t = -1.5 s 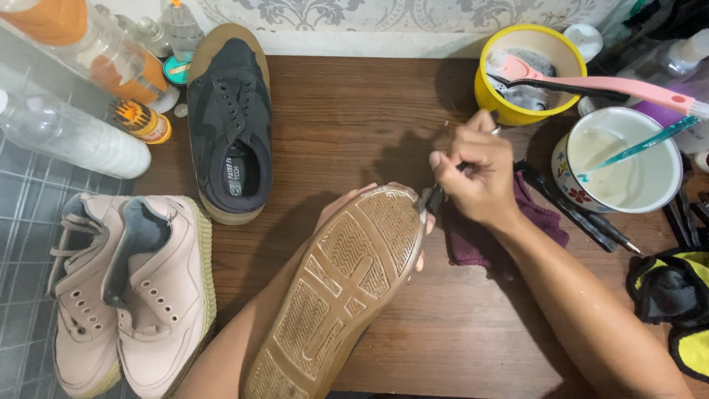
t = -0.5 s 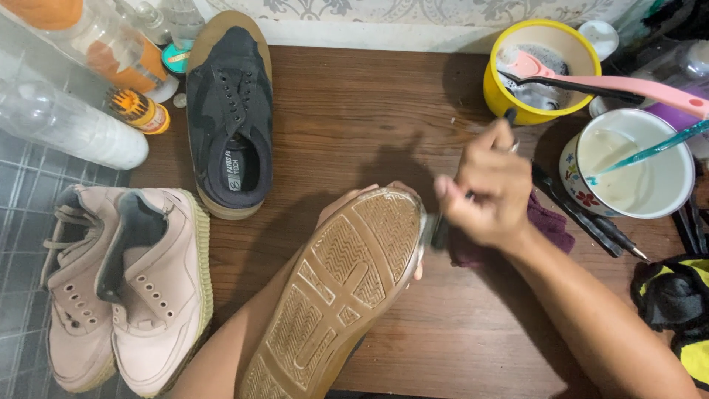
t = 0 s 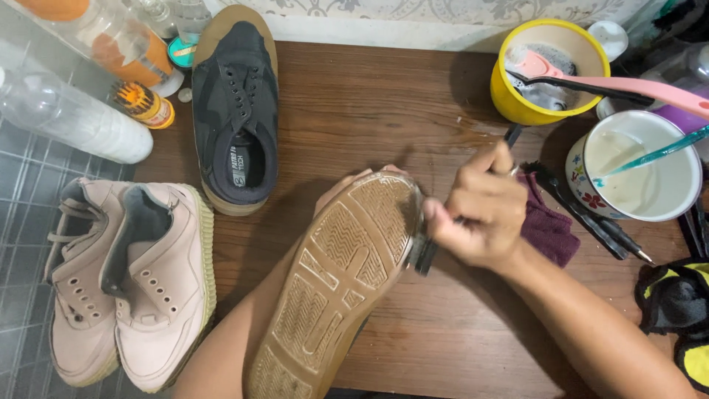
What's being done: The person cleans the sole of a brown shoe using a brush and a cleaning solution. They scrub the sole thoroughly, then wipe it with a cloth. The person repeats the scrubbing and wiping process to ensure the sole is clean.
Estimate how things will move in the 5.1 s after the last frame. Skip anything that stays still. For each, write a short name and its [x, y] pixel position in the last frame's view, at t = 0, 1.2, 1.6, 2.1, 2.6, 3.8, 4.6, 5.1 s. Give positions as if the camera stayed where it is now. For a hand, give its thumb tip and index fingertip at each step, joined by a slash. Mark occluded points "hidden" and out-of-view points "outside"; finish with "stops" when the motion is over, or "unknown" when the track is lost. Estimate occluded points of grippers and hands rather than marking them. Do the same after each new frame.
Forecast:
shoe with brown rubber sole: [330, 288] [341, 272] [340, 278] [339, 282] [334, 282] [334, 298] [339, 302] [341, 304]
small black scrubbing brush: [468, 202] [471, 192] [447, 227] [455, 224] [468, 209] [471, 178] [467, 167] [467, 167]
left hand: [341, 211]/[349, 195] [340, 208]/[352, 199] [337, 203]/[351, 196] [338, 197]/[354, 192] [371, 165]/[396, 164] [380, 179]/[405, 181] [380, 183]/[411, 188] [382, 186]/[416, 196]
right hand: [425, 205]/[455, 230] [428, 194]/[458, 221] [401, 237]/[432, 259] [411, 233]/[440, 253] [423, 214]/[448, 239] [439, 166]/[467, 195] [441, 151]/[464, 183] [438, 147]/[463, 180]

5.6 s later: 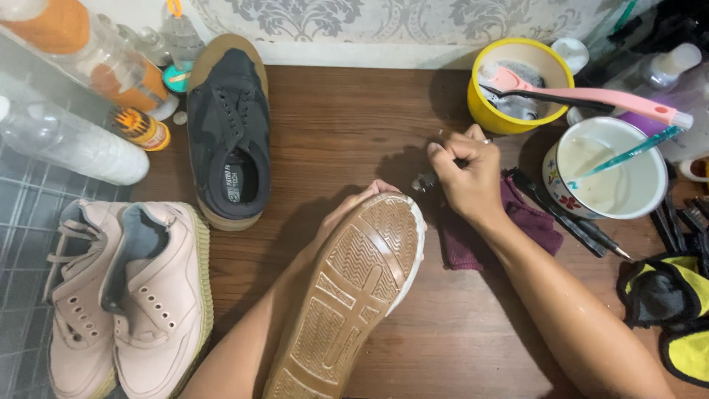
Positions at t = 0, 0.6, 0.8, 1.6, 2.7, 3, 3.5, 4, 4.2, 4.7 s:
shoe with brown rubber sole: [343, 306] [354, 287] [357, 279] [363, 284] [378, 290] [379, 290] [380, 290] [372, 279] stops
small black scrubbing brush: [454, 164] [463, 164] [542, 98] [519, 126] [402, 156] [398, 166] [401, 177] [534, 205] [562, 266] [434, 238]
maroon cloth: [505, 227] [505, 227] [505, 227] [505, 227] [505, 227] [505, 227] [505, 227] [505, 227] [505, 227] [422, 231]
left hand: [376, 190]/[413, 203] [375, 177]/[402, 167] [347, 156]/[412, 203] [367, 165]/[422, 202] [380, 183]/[401, 176] [380, 177]/[401, 171] [374, 177]/[397, 180] [366, 167]/[419, 188] [361, 161]/[421, 193] [368, 165]/[417, 179]
right hand: [430, 149]/[450, 178] [445, 143]/[448, 178] [539, 100]/[536, 94] [480, 119]/[484, 135] [364, 165]/[384, 184] [359, 176]/[382, 192] [359, 181]/[385, 203] [484, 216]/[508, 191] [527, 270]/[537, 205] [417, 241]/[416, 230]

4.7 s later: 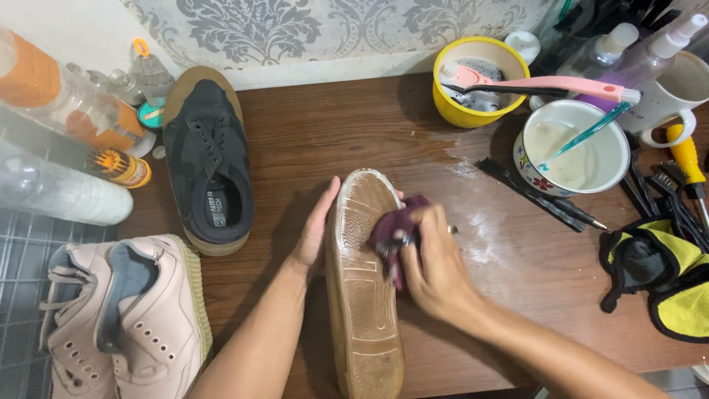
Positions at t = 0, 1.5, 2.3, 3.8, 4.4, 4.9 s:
shoe with brown rubber sole: [366, 286] [373, 282] [374, 282] [375, 282] [366, 273] [357, 271]
small black scrubbing brush: [419, 236] [400, 177] [393, 194] [412, 176] [449, 304] [416, 329]
maroon cloth: [397, 231] [366, 180] [344, 198] [376, 184] [411, 266] [388, 285]
left hand: [344, 175]/[395, 182] [351, 164]/[384, 169] [356, 166]/[377, 151] [341, 179]/[346, 146] [320, 171]/[332, 138] [315, 169]/[329, 138]
right hand: [403, 242]/[400, 231] [376, 180]/[354, 159] [365, 204]/[349, 185] [395, 182]/[373, 166] [414, 294]/[438, 308] [379, 317]/[379, 303]

